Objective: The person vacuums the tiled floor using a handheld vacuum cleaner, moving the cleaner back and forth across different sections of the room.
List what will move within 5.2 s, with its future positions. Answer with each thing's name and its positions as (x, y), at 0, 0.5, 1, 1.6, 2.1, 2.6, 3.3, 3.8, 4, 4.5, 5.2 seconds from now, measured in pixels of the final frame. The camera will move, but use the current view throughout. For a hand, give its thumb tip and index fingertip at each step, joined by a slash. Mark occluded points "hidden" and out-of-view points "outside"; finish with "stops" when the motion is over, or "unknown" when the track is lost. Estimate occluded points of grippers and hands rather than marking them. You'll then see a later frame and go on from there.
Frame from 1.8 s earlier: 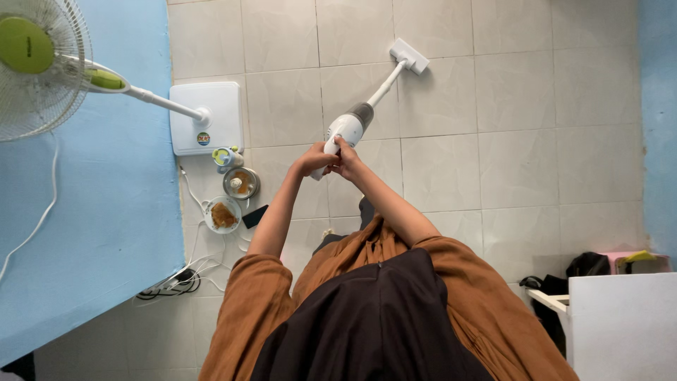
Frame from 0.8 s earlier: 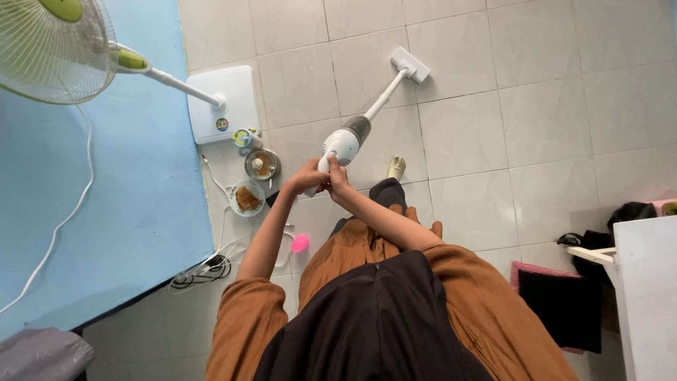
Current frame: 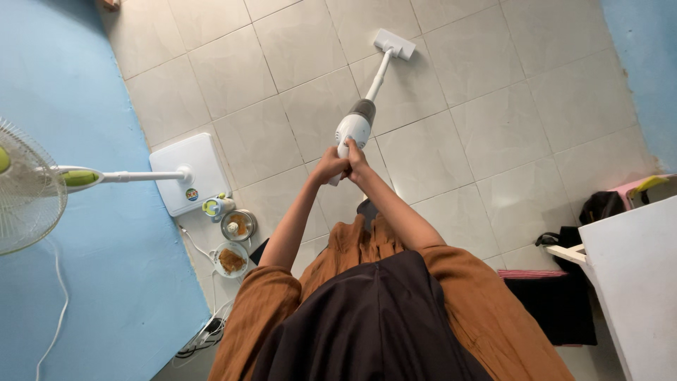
white stick vacuum cleaner: (363, 111) (367, 96) (323, 176) (321, 196) (359, 159) (418, 128) (481, 129) (400, 155) (388, 162) (441, 156) (537, 120)
left hand: (349, 163)/(351, 161) (351, 148)/(352, 148) (298, 233)/(299, 228) (288, 253)/(290, 245) (318, 207)/(318, 200) (365, 158)/(365, 155) (427, 158)/(427, 152) (349, 187)/(351, 181) (337, 195)/(339, 190) (398, 194)/(397, 188) (496, 153)/(490, 148)
right hand: (348, 139)/(341, 151) (350, 124)/(341, 136) (299, 204)/(289, 213) (294, 220)/(283, 228) (324, 181)/(310, 187) (377, 143)/(360, 141) (448, 144)/(429, 143) (361, 171)/(347, 168) (350, 179)/(336, 174) (408, 176)/(397, 175) (503, 138)/(486, 138)

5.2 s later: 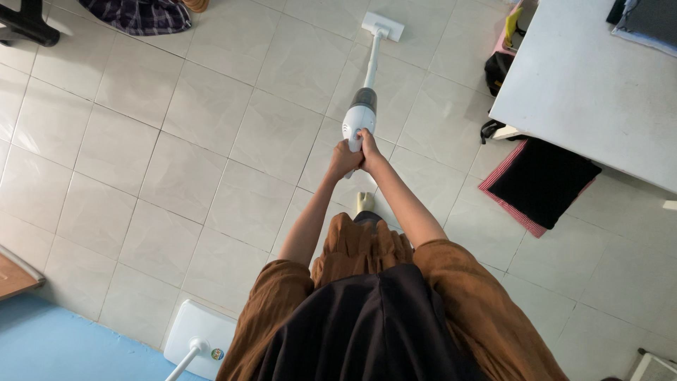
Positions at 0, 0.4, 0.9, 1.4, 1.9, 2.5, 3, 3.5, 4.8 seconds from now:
white stick vacuum cleaner: (365, 101) (342, 124) (297, 195) (287, 196) (288, 127) (305, 37) (295, 71) (278, 140) (396, 47)
left hand: (360, 153)/(355, 150) (336, 176)/(331, 174) (300, 253)/(295, 249) (294, 252)/(291, 250) (290, 183)/(288, 180) (307, 91)/(304, 90) (284, 130)/(283, 126) (248, 198)/(250, 191) (358, 89)/(361, 91)
right hand: (358, 131)/(351, 138) (332, 155)/(323, 162) (295, 232)/(287, 237) (289, 230)/(284, 237) (288, 163)/(283, 172) (304, 72)/(300, 86) (286, 107)/(279, 120) (260, 172)/(253, 180) (373, 71)/(359, 80)

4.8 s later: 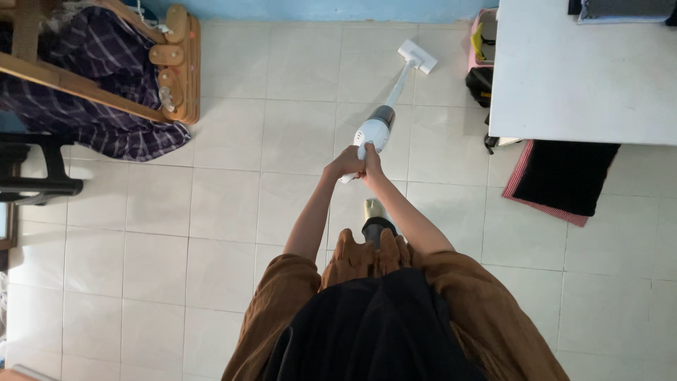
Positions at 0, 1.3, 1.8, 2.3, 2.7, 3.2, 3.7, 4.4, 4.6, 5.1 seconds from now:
white stick vacuum cleaner: (383, 116) (401, 215) (451, 157) (473, 126) (451, 182) (446, 254) (468, 229) (495, 208) (492, 241) (494, 332)
left hand: (361, 166)/(364, 165) (385, 275)/(381, 267) (444, 214)/(438, 209) (471, 182)/(459, 174) (453, 242)/(444, 235) (456, 318)/(449, 310) (472, 291)/(466, 285) (505, 266)/(499, 265) (502, 302)/(496, 301) outside
right hand: (368, 142)/(357, 151) (386, 245)/(372, 248) (442, 188)/(427, 191) (469, 157)/(454, 163) (443, 215)/(428, 219) (438, 286)/(429, 296) (457, 261)/(446, 270) (481, 238)/(472, 248) (474, 272)/(467, 284) (481, 367)/outside

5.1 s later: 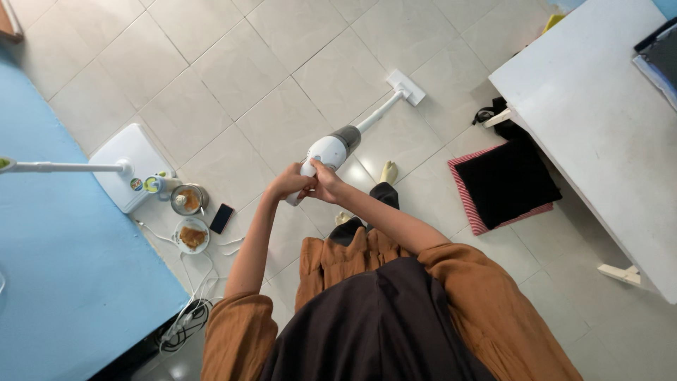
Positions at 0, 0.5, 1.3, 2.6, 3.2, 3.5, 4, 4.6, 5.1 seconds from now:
white stick vacuum cleaner: (347, 138) (373, 105) (426, 57) (338, 127) (312, 94) (325, 133) (335, 204) (266, 159) (257, 163)
left hand: (313, 181)/(312, 182) (357, 149)/(357, 154) (433, 104)/(431, 102) (378, 152)/(380, 159) (349, 111)/(352, 123) (356, 158)/(353, 169) (372, 227)/(371, 237) (304, 167)/(308, 181) (295, 166)/(303, 181)
right hand: (313, 160)/(300, 173) (350, 129)/(348, 147) (417, 86)/(412, 105) (356, 148)/(364, 163) (329, 111)/(339, 125) (336, 156)/(347, 172) (355, 230)/(370, 241) (289, 173)/(306, 180) (285, 172)/(298, 177)

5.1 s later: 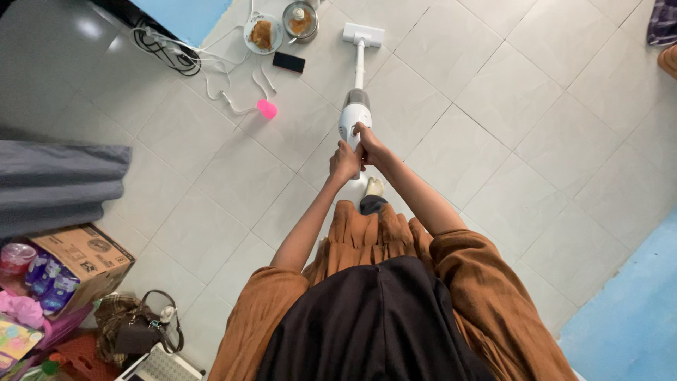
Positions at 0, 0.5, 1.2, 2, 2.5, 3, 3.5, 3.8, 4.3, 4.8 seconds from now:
white stick vacuum cleaner: (357, 99) (319, 164) (319, 143) (327, 113) (300, 190) (296, 193) (313, 124) (322, 79) (316, 92) (307, 108)
left hand: (363, 141)/(349, 152) (324, 210)/(310, 214) (319, 188)/(312, 194) (327, 156)/(317, 163) (296, 239)/(287, 242) (288, 241)/(284, 238) (305, 168)/(305, 173) (312, 118)/(312, 125) (300, 135)/(297, 141) (302, 156)/(296, 161)
right hand: (354, 130)/(351, 142) (316, 196)/(315, 201) (314, 170)/(315, 187) (320, 146)/(320, 160) (290, 225)/(291, 240) (285, 224)/(286, 239) (306, 154)/(304, 167) (312, 109)/(309, 125) (301, 126)/(299, 143) (297, 143)/(297, 159)

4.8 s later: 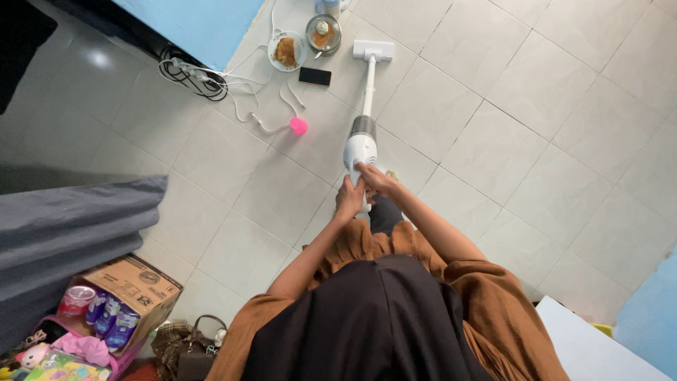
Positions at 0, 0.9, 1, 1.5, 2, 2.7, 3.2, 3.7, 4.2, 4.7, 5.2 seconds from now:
white stick vacuum cleaner: (363, 128) (377, 90) (377, 102) (369, 122) (376, 71) (367, 126) (360, 118) (387, 47) outside outside outside
left hand: (364, 176)/(354, 181) (387, 137)/(379, 148) (389, 148)/(380, 159) (377, 168)/(370, 176) (386, 108)/(390, 122) (373, 173)/(367, 182) (357, 166)/(354, 169) (382, 91)/(375, 98) (418, 34)/(403, 43) outside outside
right hand: (357, 164)/(356, 180) (380, 127)/(381, 143) (380, 138)/(379, 155) (369, 160)/(371, 174) (374, 105)/(381, 122) (364, 162)/(364, 180) (352, 155)/(348, 171) (378, 86)/(370, 101) (412, 28)/(402, 47) outside outside

